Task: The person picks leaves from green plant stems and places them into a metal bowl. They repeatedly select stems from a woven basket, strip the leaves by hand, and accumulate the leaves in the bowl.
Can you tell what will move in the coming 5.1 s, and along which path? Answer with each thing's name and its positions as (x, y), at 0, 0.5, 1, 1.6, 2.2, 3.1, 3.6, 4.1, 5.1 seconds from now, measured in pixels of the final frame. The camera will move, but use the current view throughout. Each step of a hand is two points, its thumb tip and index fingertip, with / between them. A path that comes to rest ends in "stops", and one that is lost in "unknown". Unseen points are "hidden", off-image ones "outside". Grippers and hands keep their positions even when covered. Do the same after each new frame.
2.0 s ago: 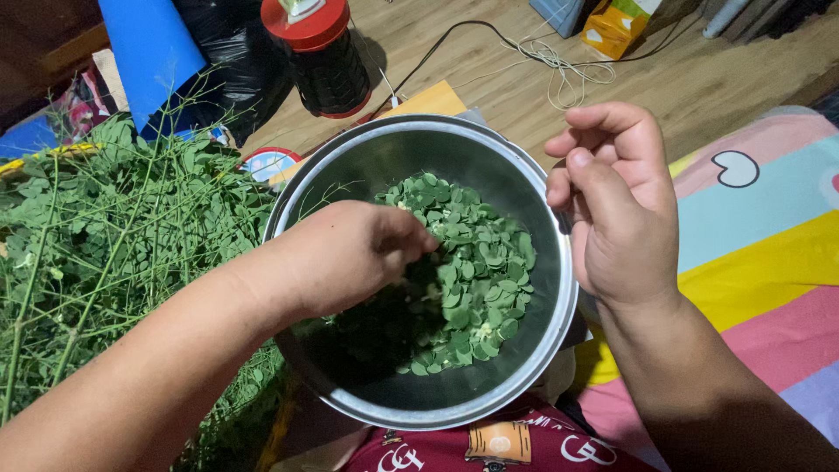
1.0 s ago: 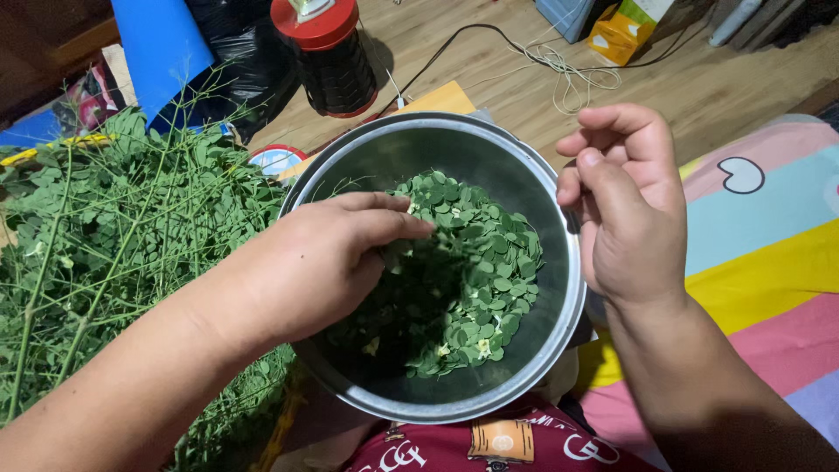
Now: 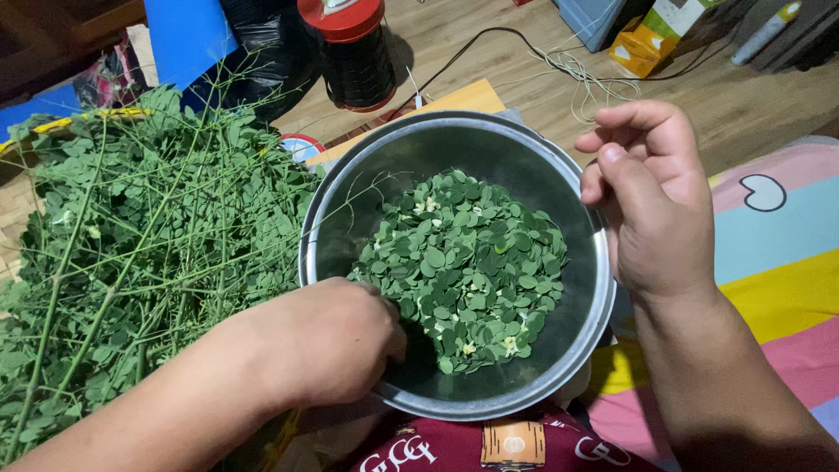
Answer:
bunch of stripped green stems: (144, 236) (144, 236) (144, 236) (144, 236) (144, 236) (121, 289) (45, 264) (65, 344) outside
left hand: (367, 364)/(394, 364) (368, 312)/(373, 304) (121, 297)/(150, 272) outside outside (150, 330)/(114, 305) outside (85, 402)/(53, 381) outside
right hand: (609, 152)/(609, 116) (550, 167)/(540, 152) (577, 280)/(521, 275) (347, 414)/(305, 388) (263, 450)/(251, 426) (199, 461)/(177, 422) (215, 456)/(206, 450) (227, 460)/(205, 461) outside

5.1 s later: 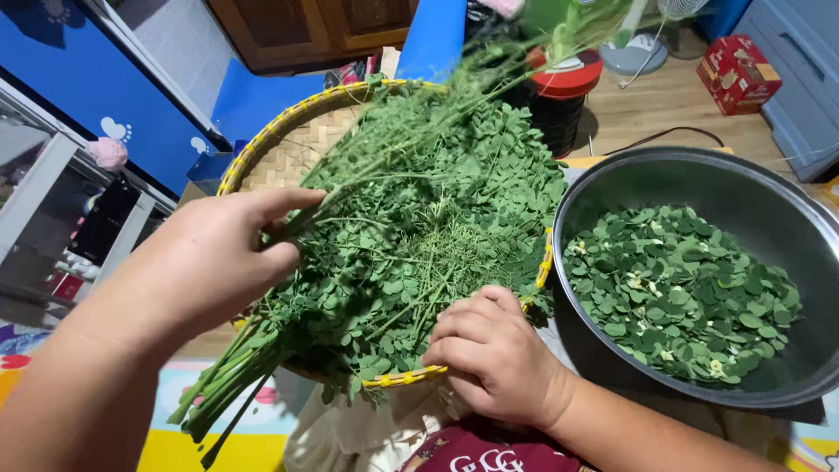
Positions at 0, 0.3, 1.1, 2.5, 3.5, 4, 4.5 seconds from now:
bunch of stripped green stems: (361, 170) (352, 180) (410, 194) (255, 225) stops
leafy moringa branch: hidden hidden hidden hidden (316, 297) (304, 280) (281, 199)
left hand: (280, 258)/(307, 201) (287, 252)/(312, 197) (346, 242)/(380, 184) (290, 307)/(302, 298) (275, 367)/(259, 341) (207, 319)/(207, 307) (129, 149)/(135, 154)
right hand: (450, 371)/(432, 362) (450, 365)/(428, 355) (431, 328)/(406, 295) (427, 323)/(417, 302) (398, 347)/(374, 309) (400, 342)/(376, 306) (410, 322)/(407, 293)

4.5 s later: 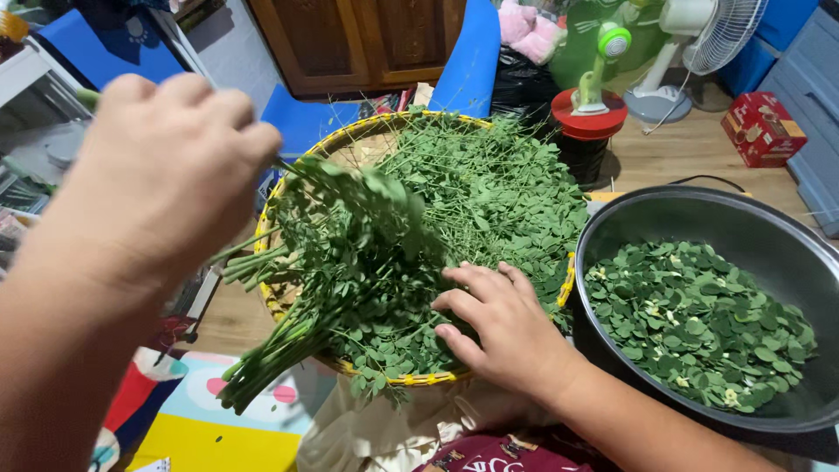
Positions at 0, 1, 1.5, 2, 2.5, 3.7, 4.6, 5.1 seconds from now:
leafy moringa branch: (347, 210) (311, 83) (275, 72) (285, 65) (291, 92) (461, 224) (619, 126) (485, 106)
left hand: (239, 160)/(242, 164) (164, 53)/(175, 57) (138, 61)/(149, 57) (121, 85)/(132, 75) (146, 166)/(144, 155) (459, 366)/(443, 323) (569, 307)/(560, 283) (519, 261)/(521, 272)
right hand: (442, 331)/(440, 305) (443, 335)/(435, 291) (442, 342)/(432, 301) (440, 344)/(431, 305) (447, 328)/(435, 307) (454, 281)/(434, 266) (603, 265)/(544, 246) (788, 246)/(766, 207)

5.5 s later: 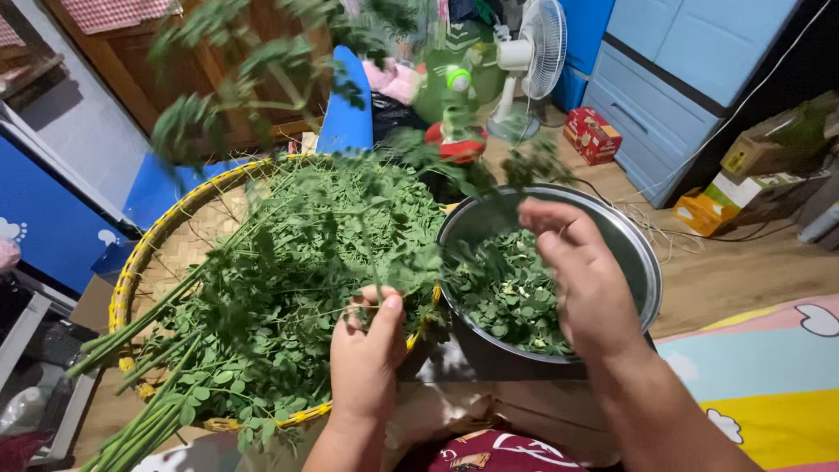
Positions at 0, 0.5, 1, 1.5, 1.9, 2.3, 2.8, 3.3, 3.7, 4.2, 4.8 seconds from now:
leafy moringa branch: (321, 144) (447, 167) (484, 156) (455, 164) (344, 139) (396, 167) (426, 168) (417, 165) (416, 165) (446, 180) (464, 181)
left hand: (393, 299)/(394, 298) (466, 285)/(467, 287) (485, 290)/(474, 273) (456, 280)/(451, 279) (376, 273)/(375, 287) (403, 293)/(410, 285) (406, 290)/(415, 270) (404, 290)/(416, 267) (412, 291)/(417, 266) (424, 305)/(422, 282) (445, 294)/(445, 250)
right hand: (545, 236)/(529, 209) (485, 300)/(480, 275) (523, 293)/(523, 278) (532, 291)/(531, 275) (548, 264)/(542, 255) (527, 281)/(516, 258) (578, 269)/(569, 259) (582, 253)/(560, 241) (600, 235)/(581, 219) (629, 212)/(622, 187) (516, 242)/(512, 227)

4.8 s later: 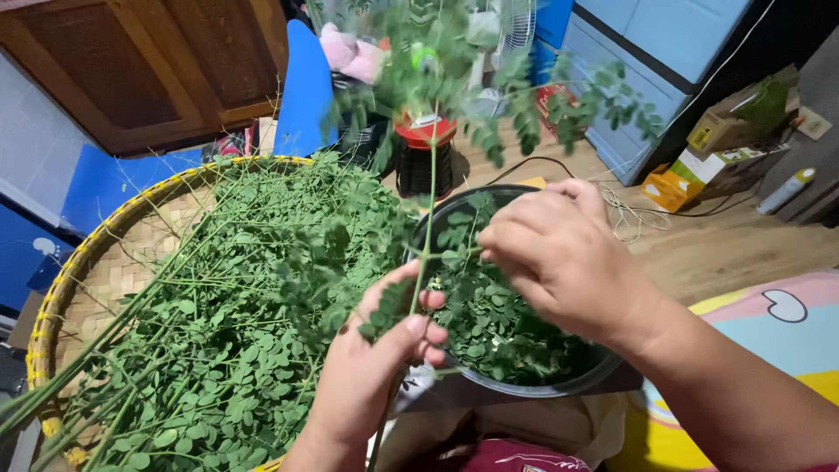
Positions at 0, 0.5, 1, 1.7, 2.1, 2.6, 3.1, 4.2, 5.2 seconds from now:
leafy moringa branch: (433, 190) (431, 217) (436, 201) (431, 206) (390, 196) (354, 191) (279, 186) (414, 198) (419, 183)
left hand: (414, 322)/(414, 266) (412, 299)/(440, 272) (450, 276)/(455, 267) (451, 278)/(448, 271) (420, 274)/(418, 267) (371, 273)/(373, 265) (308, 277)/(309, 268) (419, 302)/(423, 290) (429, 253)/(412, 231)
right hand: (493, 261)/(488, 245) (518, 284)/(484, 277) (476, 272)/(468, 234) (490, 284)/(494, 271) (516, 269)/(520, 261) (530, 257)/(535, 248) (543, 241)/(545, 235) (432, 196)/(433, 166) (454, 220)/(455, 207)

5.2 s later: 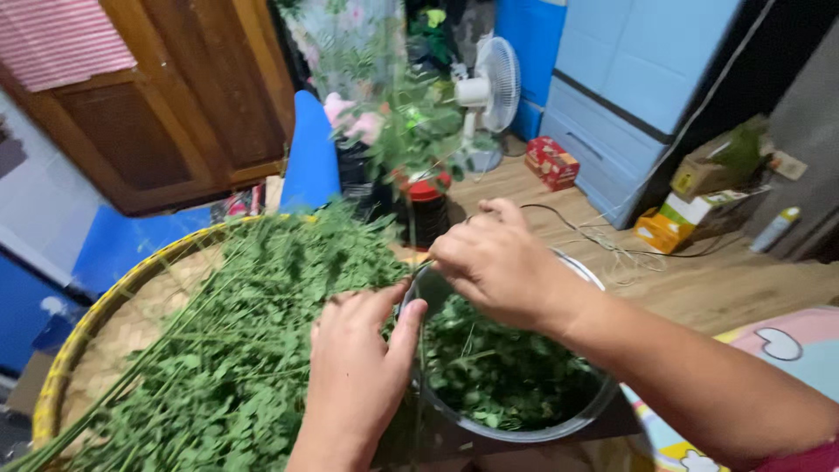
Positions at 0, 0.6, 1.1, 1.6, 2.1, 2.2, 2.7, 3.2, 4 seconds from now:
leafy moringa branch: (409, 243) (411, 250) (403, 255) (405, 249) (412, 246) (412, 245) (405, 251) (400, 255) (306, 253)
left hand: (419, 307)/(403, 287) (415, 295)/(415, 303) (406, 299)/(407, 309) (406, 293)/(410, 302) (420, 282)/(413, 290) (421, 282)/(412, 293) (426, 284)/(421, 286) (402, 280)/(404, 284) (302, 288)/(308, 301)
right hand: (442, 274)/(443, 262) (455, 298)/(459, 282) (486, 289)/(488, 275) (485, 291)/(494, 280) (477, 306)/(463, 260) (485, 297)/(465, 239) (482, 272)/(475, 271) (484, 284)/(484, 282) (495, 288)/(494, 284)

